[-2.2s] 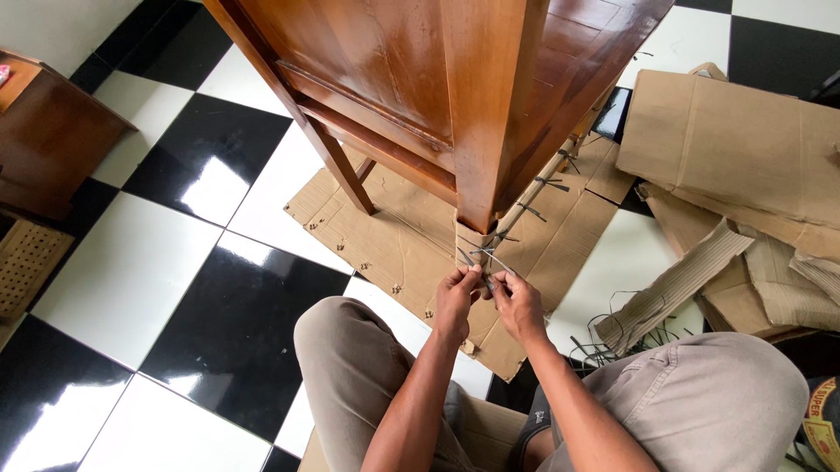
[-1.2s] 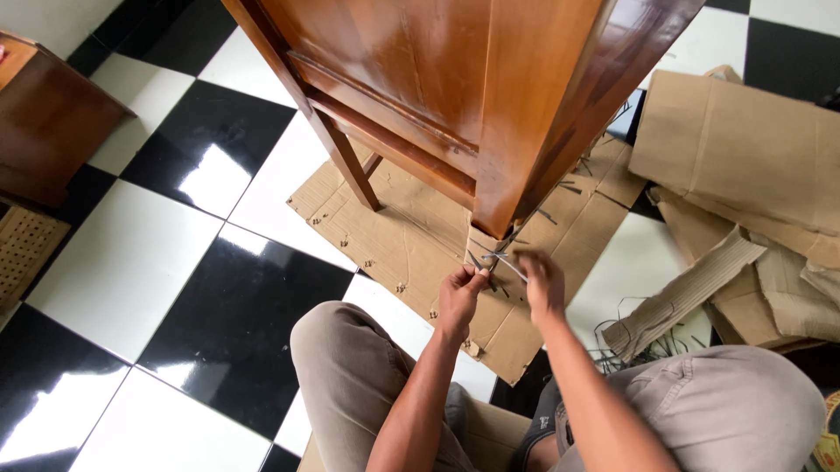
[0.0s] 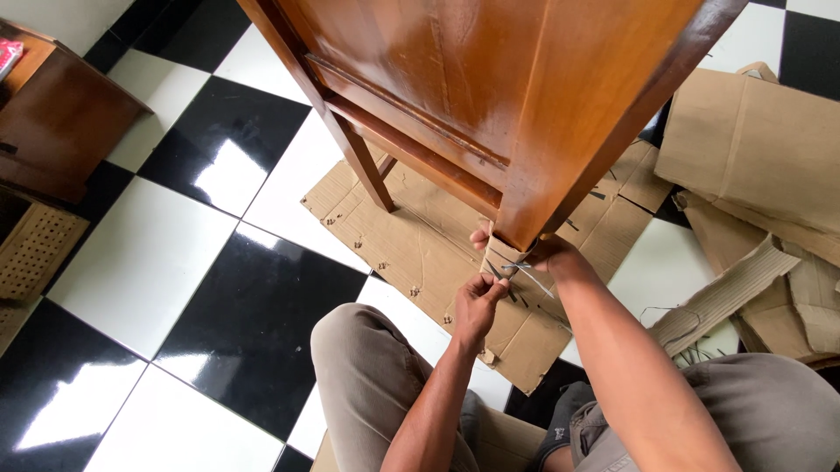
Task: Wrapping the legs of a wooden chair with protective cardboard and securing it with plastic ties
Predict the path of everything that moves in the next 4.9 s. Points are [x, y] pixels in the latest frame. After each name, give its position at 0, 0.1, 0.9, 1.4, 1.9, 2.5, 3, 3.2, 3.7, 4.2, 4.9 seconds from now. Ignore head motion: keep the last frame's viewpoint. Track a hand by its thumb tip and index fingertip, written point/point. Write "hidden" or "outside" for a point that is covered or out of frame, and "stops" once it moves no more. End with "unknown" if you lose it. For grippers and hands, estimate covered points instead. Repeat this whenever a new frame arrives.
thin black plastic tie: [512, 275] [512, 276] [515, 274] [499, 280] [496, 282] [492, 272] [488, 267] [490, 271] [491, 271] [490, 269] [482, 269]
left hand: [509, 283]/[504, 286] [510, 283]/[506, 286] [510, 283]/[507, 287] [507, 282]/[506, 286] [503, 296]/[503, 301] [475, 238]/[474, 237] [478, 234]/[481, 235] [475, 240]/[475, 237] [475, 231]/[477, 235] [482, 229]/[484, 232] [448, 243]/[453, 250]
right hand: [530, 238]/[523, 225] [531, 239]/[525, 224] [550, 249]/[546, 267] [503, 275]/[502, 278] [497, 282]/[498, 282] stops

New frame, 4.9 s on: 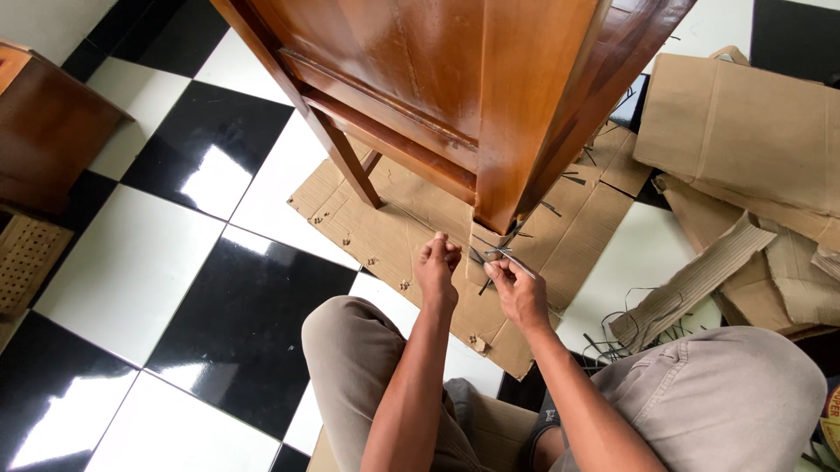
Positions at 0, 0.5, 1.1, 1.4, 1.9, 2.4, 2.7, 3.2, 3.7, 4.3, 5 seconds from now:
thin black plastic tie: [472, 258] [484, 265] [484, 265] [486, 268] [489, 267] [488, 267] [493, 266] [488, 268] [493, 268] [495, 263] [494, 270]
left hand: [438, 234]/[444, 241] [478, 259]/[482, 263] [485, 262]/[488, 259] [490, 266]/[488, 262] [488, 271]/[489, 277] [473, 261]/[484, 264] [486, 264]/[488, 265] [485, 270]/[484, 262] [484, 273]/[482, 267] [481, 268]/[481, 266] [484, 272]/[483, 274]
right hand: [489, 268]/[492, 272] [490, 269]/[489, 271] [487, 272]/[486, 275] [493, 273]/[490, 277] [503, 273]/[490, 267] [497, 271]/[495, 269] [497, 273]/[499, 268] [496, 275]/[490, 270] [507, 270]/[506, 265] [516, 262]/[520, 261] [510, 272]/[516, 275]

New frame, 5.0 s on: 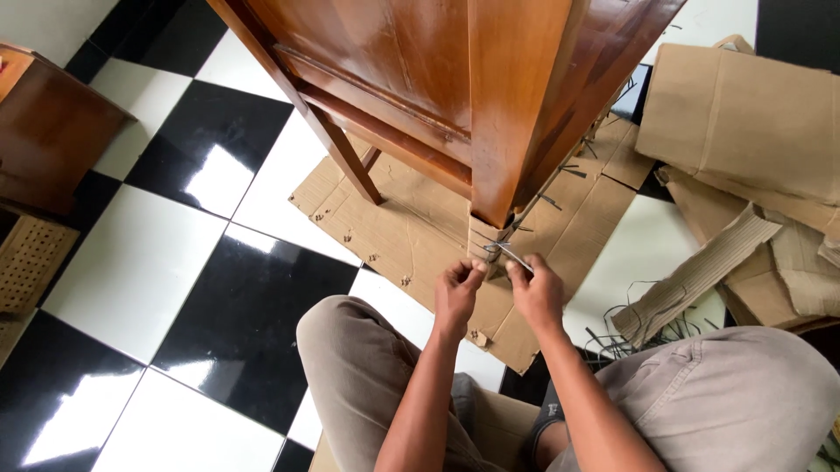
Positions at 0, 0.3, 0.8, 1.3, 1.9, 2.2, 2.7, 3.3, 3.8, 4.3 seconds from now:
left hand: [486, 267]/[486, 269] [502, 270]/[498, 269] [499, 277]/[500, 268] [495, 277]/[494, 265] [496, 273]/[498, 265] [499, 269]/[499, 263] [493, 260]/[495, 261] [496, 259]/[499, 256] [492, 259]/[495, 258] [493, 263]/[492, 257]
right hand: [513, 266]/[519, 270] [498, 273]/[494, 276] [497, 262]/[499, 264] [501, 261]/[502, 264] [504, 260]/[497, 257] [505, 262]/[498, 258] [502, 261]/[497, 259] [502, 256]/[500, 255] [500, 263]/[493, 256] [500, 263]/[494, 260]

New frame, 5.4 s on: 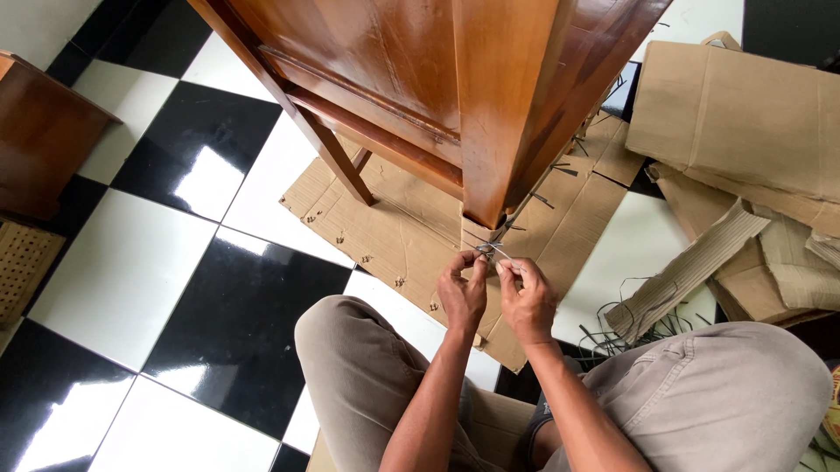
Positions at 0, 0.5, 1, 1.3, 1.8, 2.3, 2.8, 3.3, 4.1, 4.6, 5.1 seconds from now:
thin black plastic tie: [491, 261] [491, 264] [494, 267] [494, 269] [491, 268] [497, 275] [502, 283] [546, 285] [561, 295] [557, 295] [547, 287]
left hand: [484, 260]/[486, 258] [478, 259]/[481, 256] [491, 267]/[490, 267] [493, 266]/[492, 263] [489, 264]/[488, 259] [498, 274]/[497, 275] [521, 295]/[519, 298] [578, 308]/[576, 310] [586, 314]/[582, 315] [582, 313]/[579, 314] [575, 305]/[572, 308]
right hand: [501, 266]/[503, 265] [500, 270]/[501, 273] [498, 276]/[498, 272] [499, 278]/[497, 275] [497, 277]/[494, 279] [503, 286]/[499, 286] [533, 301]/[533, 305] [573, 329]/[572, 328] [593, 352]/[603, 349] [608, 340]/[606, 335] [597, 314]/[597, 311]

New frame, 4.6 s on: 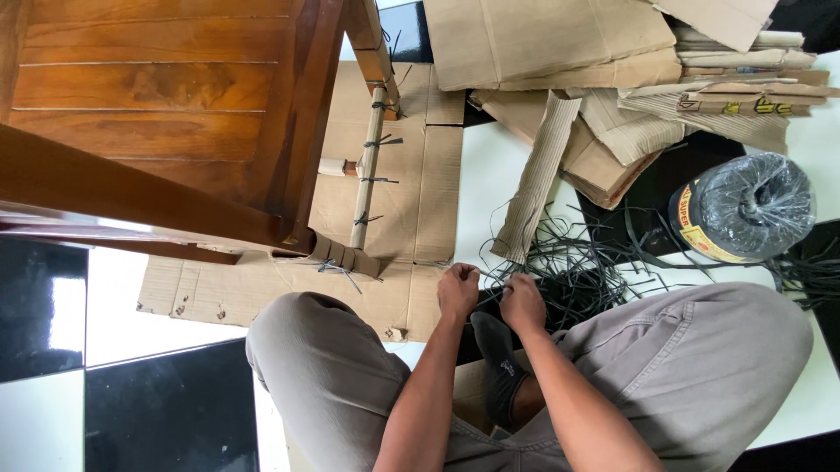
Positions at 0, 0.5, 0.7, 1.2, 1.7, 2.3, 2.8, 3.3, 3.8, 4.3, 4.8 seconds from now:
thin black plastic tie: [449, 266] [437, 264] [440, 265] [453, 241] [429, 242] [414, 275] [377, 291] [347, 269] [345, 265] [341, 265] [336, 302]
thin black plastic tie: [496, 278] [481, 273] [476, 271] [476, 255] [489, 255] hidden hidden hidden hidden hidden hidden
left hand: [476, 272]/[476, 273] [467, 269]/[467, 271] [469, 265]/[469, 269] [464, 242]/[469, 242] [449, 246]/[454, 258] [412, 290]/[409, 293] [337, 308]/[337, 311] [339, 267]/[346, 271] [321, 265]/[343, 263] [329, 264]/[337, 264] [347, 296]/[351, 300]
right hand: [507, 285]/[506, 280] [483, 271]/[484, 267] [481, 264]/[482, 260] [477, 264]/[483, 252] [494, 253]/[497, 248] [428, 277]/[430, 284] [416, 283]/[424, 284] [397, 255]/[417, 256] [409, 265]/[410, 264] [396, 272]/[394, 265] [409, 283]/[414, 291]

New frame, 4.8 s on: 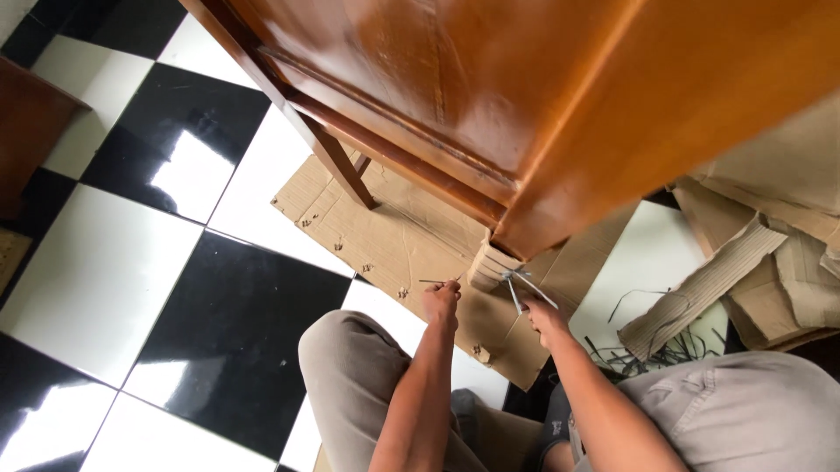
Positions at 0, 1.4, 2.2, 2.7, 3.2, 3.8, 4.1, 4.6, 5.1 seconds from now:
thin black plastic tie: [444, 282] [488, 306] [488, 299] [487, 300] [489, 299] [491, 297] [490, 297] stops
left hand: [454, 281]/[456, 286] [490, 309]/[489, 308] [494, 317]/[496, 312] [483, 314]/[488, 308] [484, 302]/[483, 298] [484, 291]/[490, 288] [487, 304]/[494, 293] [479, 300]/[478, 298] [475, 299]/[478, 298]
right hand: [522, 300]/[522, 310] [501, 331]/[495, 331] [492, 303]/[488, 295] [493, 306]/[481, 304] [497, 310]/[493, 308] [497, 300]/[495, 303] [494, 300]/[492, 305] [506, 298]/[513, 301] [511, 292]/[518, 292]

